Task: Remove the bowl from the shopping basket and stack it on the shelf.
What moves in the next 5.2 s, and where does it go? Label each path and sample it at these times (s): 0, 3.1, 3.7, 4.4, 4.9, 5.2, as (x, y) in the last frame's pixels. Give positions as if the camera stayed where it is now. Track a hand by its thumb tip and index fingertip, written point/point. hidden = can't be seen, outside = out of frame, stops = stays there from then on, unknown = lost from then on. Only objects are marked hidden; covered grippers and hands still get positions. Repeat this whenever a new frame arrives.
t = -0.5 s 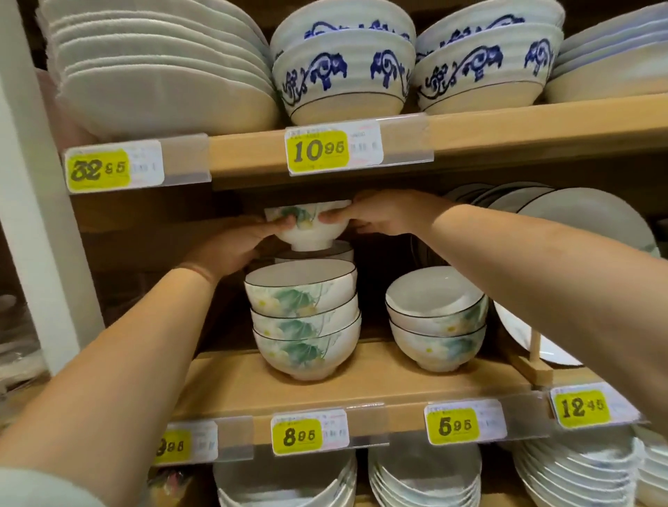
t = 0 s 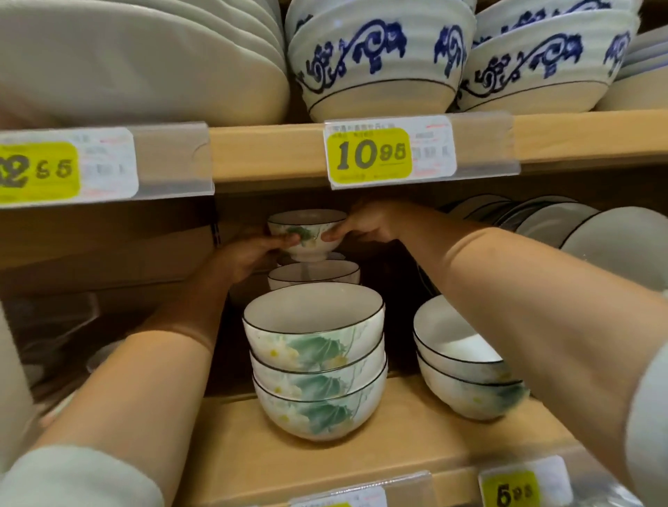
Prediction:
white bowl with green floral pattern: (307, 233) (313, 253) stops
left hand: (301, 238)/(301, 232) (209, 305)/(241, 309) unknown
right hand: (321, 240)/(330, 226) (398, 264)/(379, 247) outside unknown

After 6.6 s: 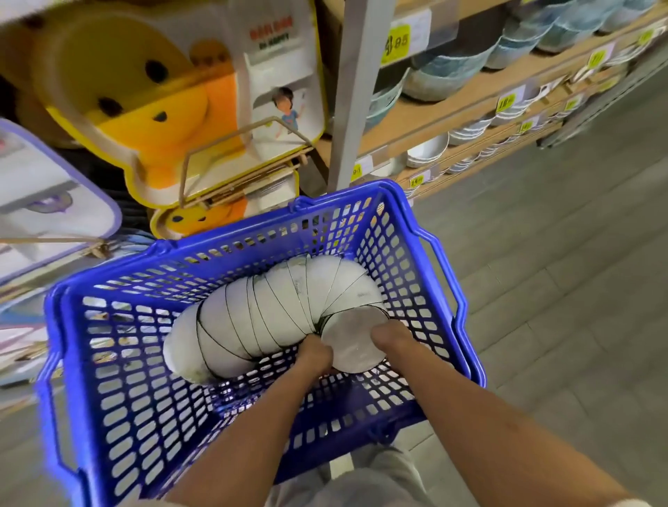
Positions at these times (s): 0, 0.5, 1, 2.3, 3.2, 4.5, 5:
white bowl with green floral pattern: (355, 339) (354, 345) (349, 294) hidden hidden hidden hidden
left hand: (326, 353)/(326, 350) (324, 367)/(327, 359) (305, 318)/(312, 307) unknown
right hand: (381, 331)/(384, 330) (390, 337)/(386, 337) (393, 284)/(368, 252) unknown

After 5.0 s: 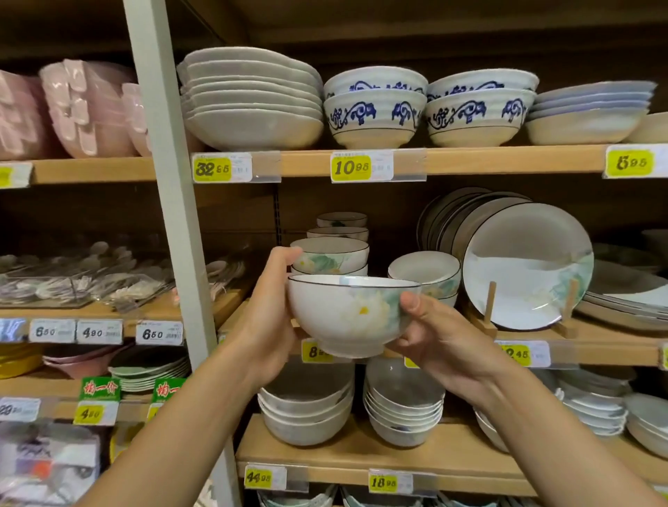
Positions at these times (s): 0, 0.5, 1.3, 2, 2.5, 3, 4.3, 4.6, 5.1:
white bowl with green floral pattern: (351, 314) (365, 240) (335, 209) (337, 221) stops
left hand: (303, 252)/(333, 271) (353, 260)/(327, 214) (319, 206)/(320, 201) (327, 220)/(333, 222) (321, 220)/(325, 227) (318, 218)/(322, 226) (285, 217)/(296, 224) (264, 259)/(274, 262) (149, 466)/(186, 458)
right hand: (397, 307)/(366, 296) (405, 249)/(369, 219) (344, 199)/(343, 194) (348, 227)/(348, 221) (345, 236)/(342, 227) (344, 237)/(343, 227) (352, 220)/(357, 216) (365, 237)/(359, 227) (270, 437)/(258, 425)

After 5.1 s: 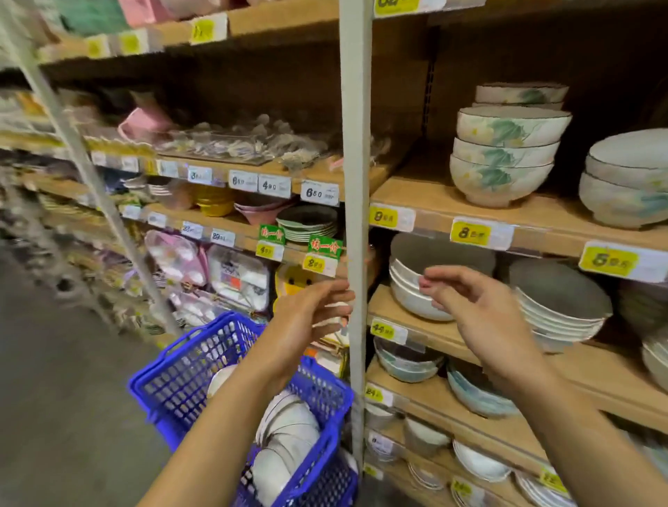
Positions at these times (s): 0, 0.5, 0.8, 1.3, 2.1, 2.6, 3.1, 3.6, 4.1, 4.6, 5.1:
white bowl with green floral pattern: (271, 477) (271, 477) (271, 477) (268, 471) (276, 491) (270, 487) (262, 425) (245, 321) (246, 286) (352, 395) (505, 374)
left hand: (328, 281)/(352, 284) (214, 373)/(228, 380) (220, 388)/(231, 394) (237, 412)/(234, 423) (259, 474)/(254, 480) (249, 462)/(251, 469) (243, 407)/(269, 393) (218, 303)/(249, 286) (235, 266)/(251, 262) (322, 346)/(351, 345) (454, 313)/(485, 311)
right hand: (425, 287)/(418, 274) (283, 406)/(274, 399) (275, 429)/(273, 438) (272, 450)/(282, 450) (287, 489)/(288, 488) (289, 478)/(292, 474) (281, 410)/(283, 421) (266, 299)/(268, 319) (241, 285)/(263, 260) (393, 426)/(395, 379) (624, 394)/(586, 350)

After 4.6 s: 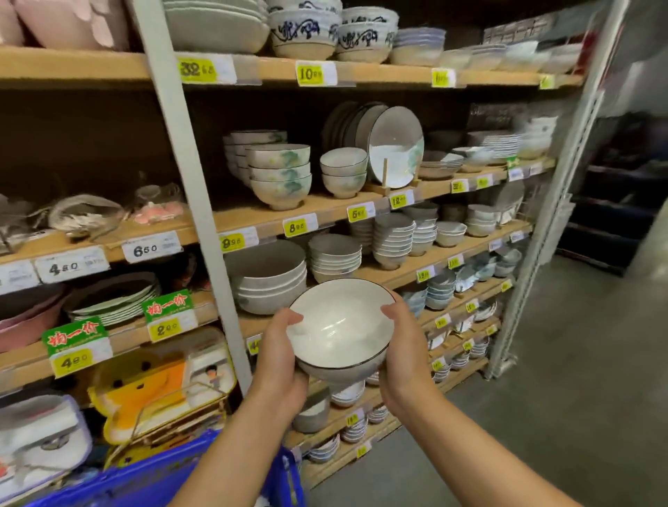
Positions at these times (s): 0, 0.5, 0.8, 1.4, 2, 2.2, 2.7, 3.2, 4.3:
white bowl with green floral pattern: (341, 330) (397, 253) (359, 216) (335, 196) (345, 173) (335, 153) (302, 125) (283, 129) (279, 141)
left hand: (304, 321)/(317, 308) (357, 248)/(363, 241) (327, 212)/(331, 207) (306, 186)/(312, 178) (344, 181)/(323, 152) (329, 166)/(297, 138) (297, 146)/(261, 109) (276, 129)/(259, 123) (268, 143)/(259, 148)
right hand: (380, 309)/(364, 290) (420, 235)/(407, 226) (380, 201)/(369, 198) (332, 178)/(325, 181) (350, 157)/(334, 167) (355, 155)/(319, 147) (315, 159)/(304, 117) (295, 134)/(283, 124) (290, 147)/(282, 147)

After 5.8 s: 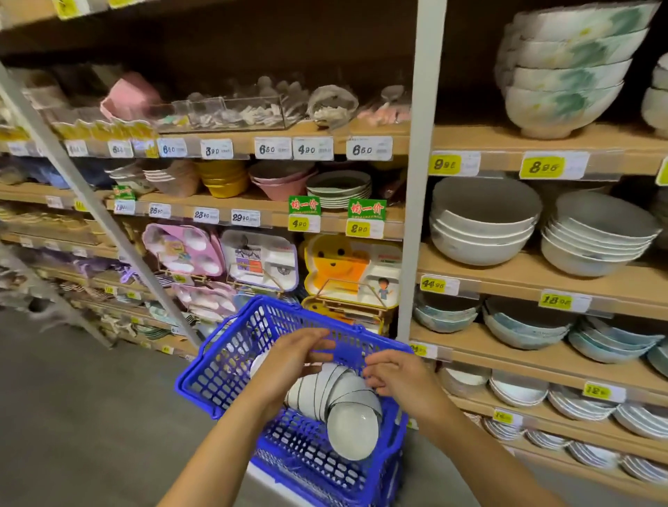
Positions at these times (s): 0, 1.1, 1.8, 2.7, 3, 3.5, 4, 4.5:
white bowl with green floral pattern: (353, 430) (359, 444) (358, 444) (335, 377) (320, 333) (357, 277) (601, 317) outside
left hand: (320, 332)/(333, 334) (334, 437)/(329, 445) (330, 437)/(332, 445) (310, 378)/(323, 356) (297, 327)/(311, 310) (324, 261)/(344, 253) (534, 261)/(561, 259) (652, 145)/outside
right hand: (369, 370)/(362, 366) (349, 451)/(357, 460) (353, 457)/(350, 458) (332, 392)/(325, 403) (330, 339)/(321, 363) (402, 258)/(394, 236) outside/(667, 246) outside

